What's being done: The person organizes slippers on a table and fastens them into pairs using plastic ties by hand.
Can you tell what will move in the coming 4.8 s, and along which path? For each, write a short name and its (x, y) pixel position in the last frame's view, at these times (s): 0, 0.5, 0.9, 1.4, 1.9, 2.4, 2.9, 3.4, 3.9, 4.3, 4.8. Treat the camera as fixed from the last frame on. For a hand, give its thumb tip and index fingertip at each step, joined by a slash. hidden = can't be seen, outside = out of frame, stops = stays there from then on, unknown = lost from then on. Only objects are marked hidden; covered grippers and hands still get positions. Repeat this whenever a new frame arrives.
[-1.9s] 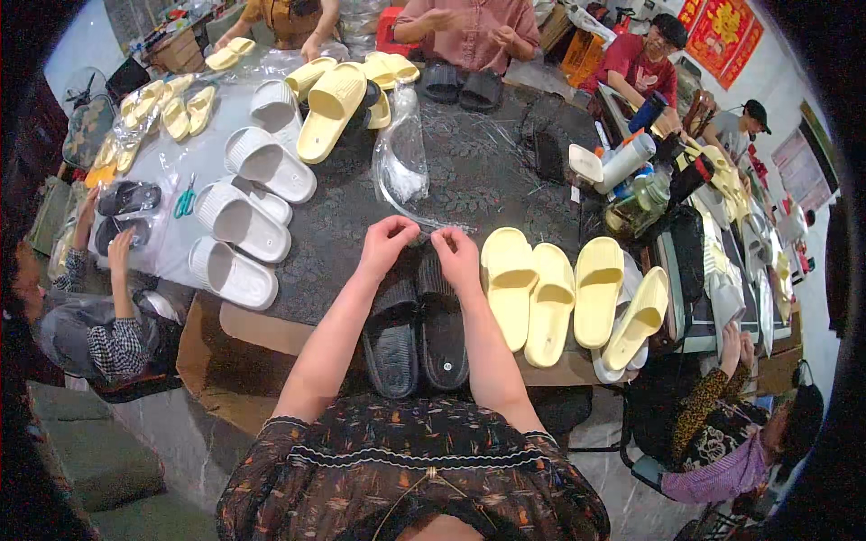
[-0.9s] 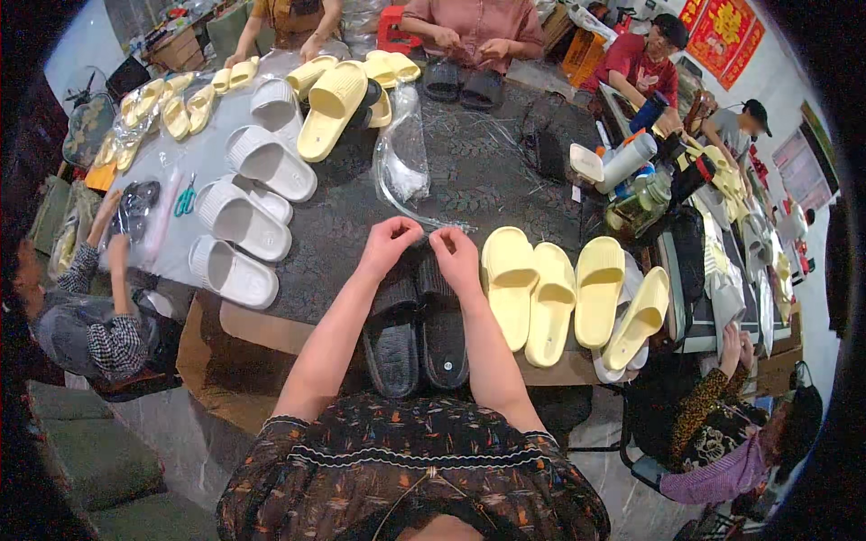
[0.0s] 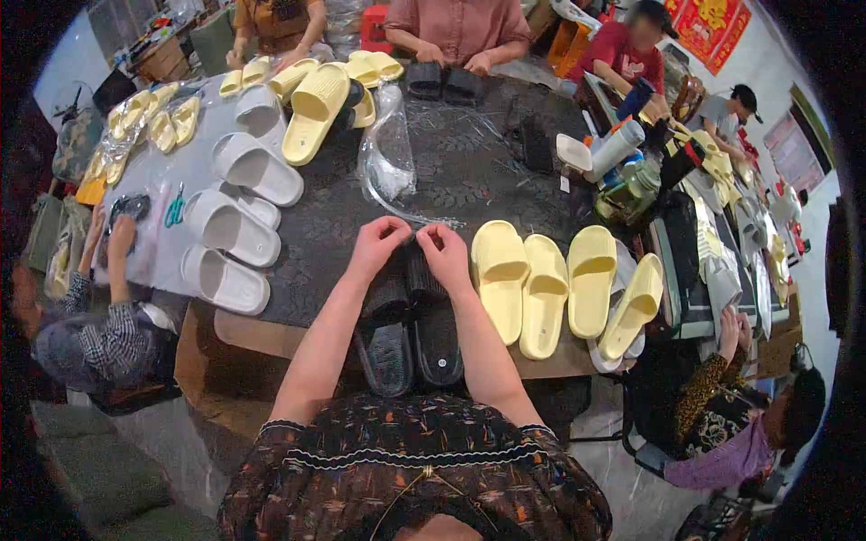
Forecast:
pair of black slippers: (410, 326) (410, 326) (410, 326) (410, 326) (405, 318) (429, 294) (624, 274) (617, 274) (730, 299) stops
pair of light grey slippers: (229, 254) (229, 254) (229, 254) (229, 254) (241, 261) (304, 275) (415, 282) (418, 290) stops
thin clear plastic ties: (414, 231) (421, 225) (426, 224) (424, 289) hidden hidden hidden hidden (414, 292) (434, 252) (424, 249)
left hand: (410, 231)/(409, 230) (410, 223)/(409, 222) (331, 223)/(318, 206) (221, 235)/(186, 230) (217, 246)/(197, 238) (277, 260)/(257, 232) (412, 264)/(404, 220) (396, 266)/(383, 238) (394, 275)/(395, 259) (425, 264)/(425, 243) (416, 245)/(418, 243)
right hand: (424, 233)/(426, 234) (430, 230)/(432, 231) (435, 228)/(438, 223) (433, 286)/(441, 285) (398, 318)/(431, 307) (447, 313)/(463, 305) (627, 278)/(636, 288) (629, 274)/(645, 272) (425, 300)/(426, 291) (441, 251)/(444, 250) (433, 256)/(435, 251)

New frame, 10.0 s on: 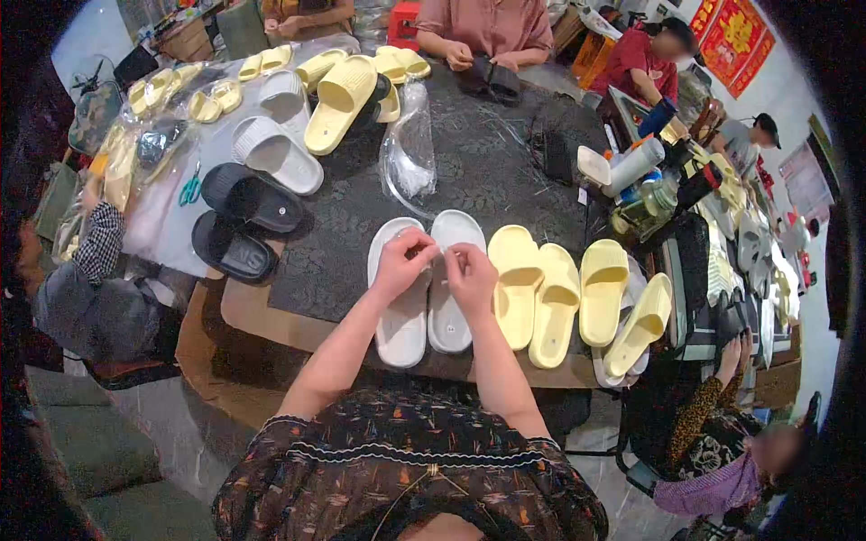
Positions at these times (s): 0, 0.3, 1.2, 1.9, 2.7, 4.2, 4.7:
pair of light grey slippers: (428, 288) (428, 288) (428, 288) (428, 288) (429, 288) (629, 302) (625, 296)
pair of black slippers: (245, 222) (245, 222) (245, 222) (245, 222) (245, 218) (424, 276) (421, 286)
left hand: (434, 248)/(431, 246) (433, 249)/(430, 247) (435, 249)/(433, 247) (430, 241)/(429, 241) (258, 211)/(229, 201) (447, 305)/(416, 268) (402, 319)/(406, 285)
right hand: (454, 251)/(458, 250) (448, 257)/(453, 255) (452, 255)/(456, 252) (426, 290)/(446, 277) (425, 288)/(443, 273) (633, 293)/(647, 295) (564, 290)/(581, 281)

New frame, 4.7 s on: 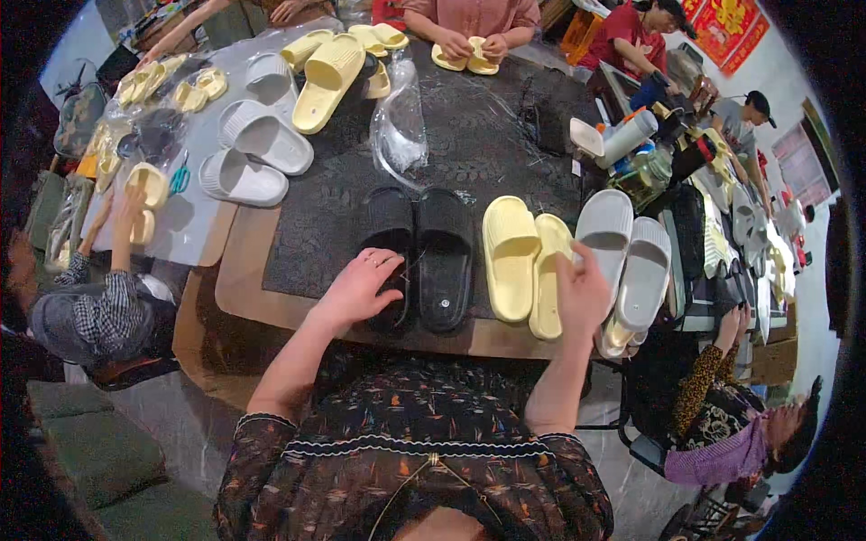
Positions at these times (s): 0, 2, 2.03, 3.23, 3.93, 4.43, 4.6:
left hand: (397, 293)/(399, 259) (423, 232)/(420, 228) stops
right hand: (560, 257)/(577, 248) (439, 231)/(442, 232) (438, 232)/(440, 233) (438, 233)/(440, 235) (439, 233)/(441, 235) (443, 231)/(444, 233) (450, 227)/(450, 229)

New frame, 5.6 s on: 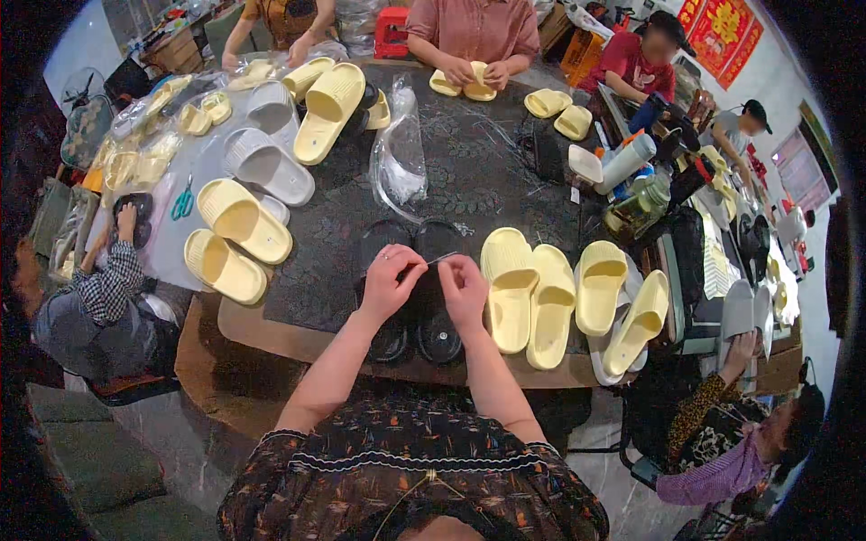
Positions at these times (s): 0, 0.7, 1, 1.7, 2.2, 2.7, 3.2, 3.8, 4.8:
pair of black slippers: (131, 220) (131, 220) (131, 220) (131, 220) (131, 220) (131, 220) (257, 197) (249, 186) (306, 243)
thin clear plastic ties: (436, 261) (430, 262) (432, 261) (439, 258) (438, 260) (449, 274) (410, 301) (410, 302) hidden
left hand: (423, 267)/(417, 265) (417, 263)/(414, 266) (420, 265)/(417, 263) (421, 264)/(418, 263) (420, 264)/(417, 264) (420, 258)/(401, 222) (274, 201)/(258, 180) (266, 182)/(236, 161) (277, 255)/(263, 228)
right hand: (443, 264)/(445, 266) (441, 264)/(443, 265) (441, 264)/(443, 265) (445, 263)/(447, 263) (447, 262)/(448, 263) (449, 294)/(460, 281) (417, 313)/(425, 306) (417, 312)/(425, 307) (405, 293)/(419, 293)

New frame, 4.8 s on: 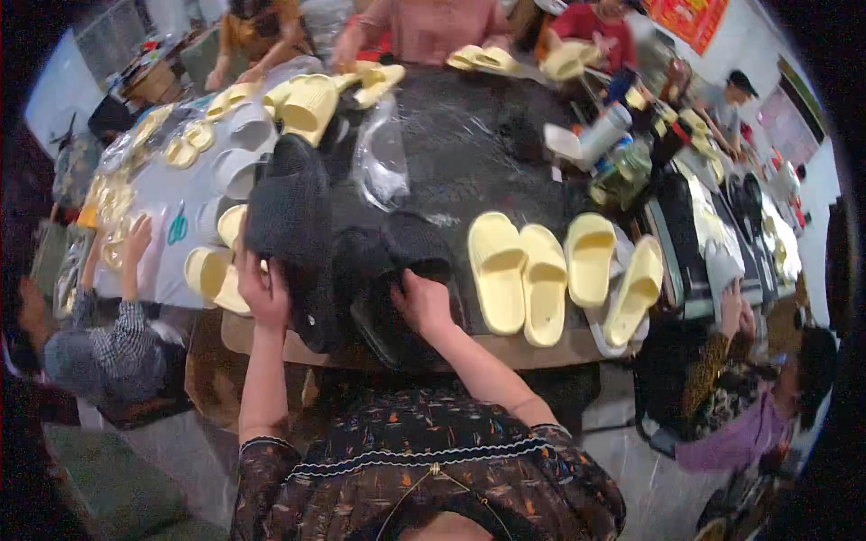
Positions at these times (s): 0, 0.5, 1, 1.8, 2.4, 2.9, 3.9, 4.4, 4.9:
pair of black slippers: (398, 287) (572, 254) (618, 260) (606, 258) stops
pair of black slippers: (288, 241) (356, 265) (407, 284) (408, 295) stops
thin clear plastic ties: hidden hidden hidden (405, 283) (410, 295) (417, 218) stops
left hand: (265, 258)/(249, 234) (345, 279)/(332, 260) (423, 312)/(419, 271) (370, 260)/(369, 251) (406, 225)/(404, 223) (404, 215)/(403, 215) (406, 215)/(405, 210) (407, 219)/(404, 215) (407, 219)/(405, 217)
right hand: (395, 286)/(409, 284) (577, 263)/(586, 277) (619, 249)/(637, 249) (413, 295)/(412, 284) (417, 305)/(416, 296) (424, 237)/(433, 230) (416, 216)/(417, 217) stops

